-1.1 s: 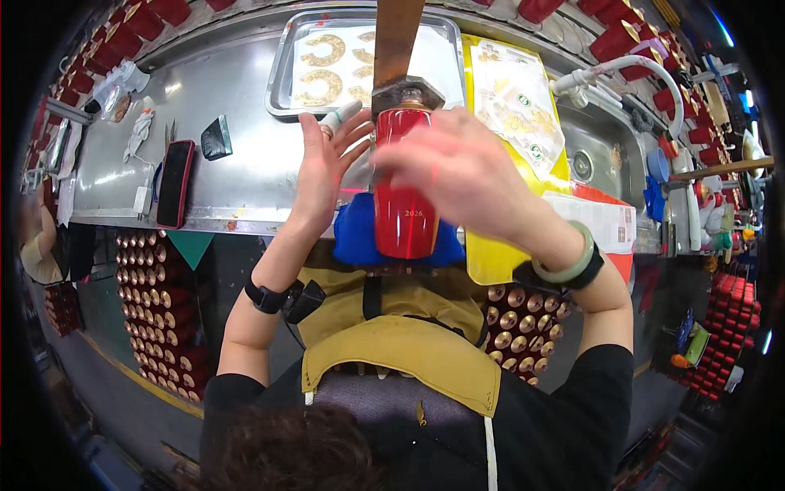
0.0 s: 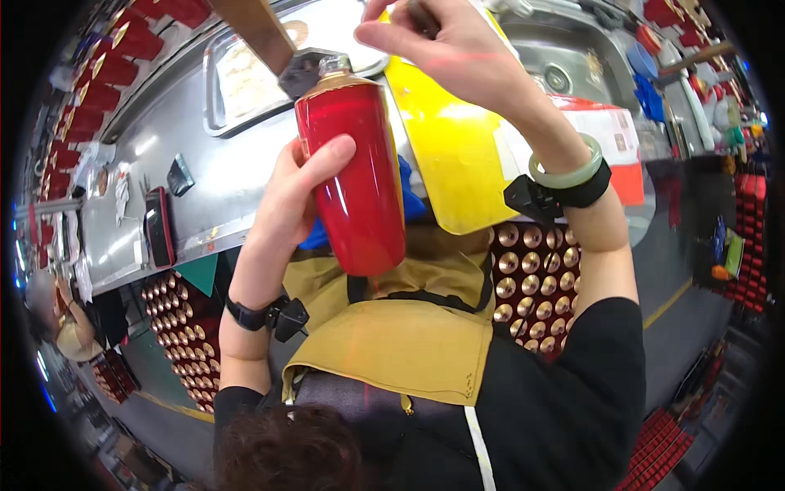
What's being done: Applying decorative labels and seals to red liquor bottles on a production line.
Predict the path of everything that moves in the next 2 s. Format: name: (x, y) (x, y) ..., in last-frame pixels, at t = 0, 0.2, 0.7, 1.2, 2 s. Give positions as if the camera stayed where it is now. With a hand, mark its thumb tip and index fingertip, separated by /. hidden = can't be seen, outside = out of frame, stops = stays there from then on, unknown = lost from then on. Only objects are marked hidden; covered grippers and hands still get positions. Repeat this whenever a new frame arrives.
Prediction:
red liquor bottle with gold top: (352, 172) (354, 140) (571, 296) (645, 368) (648, 373)
left hand: (352, 139)/(363, 125) (446, 177)/(428, 116) (572, 239)/(610, 199) (563, 291)/(584, 240) (600, 426)/(631, 346)
right hand: (352, 37)/(364, 21) (471, 78)/(468, 55) (615, 316)/(615, 314) (545, 381)/(541, 386) (525, 361)/(529, 364)

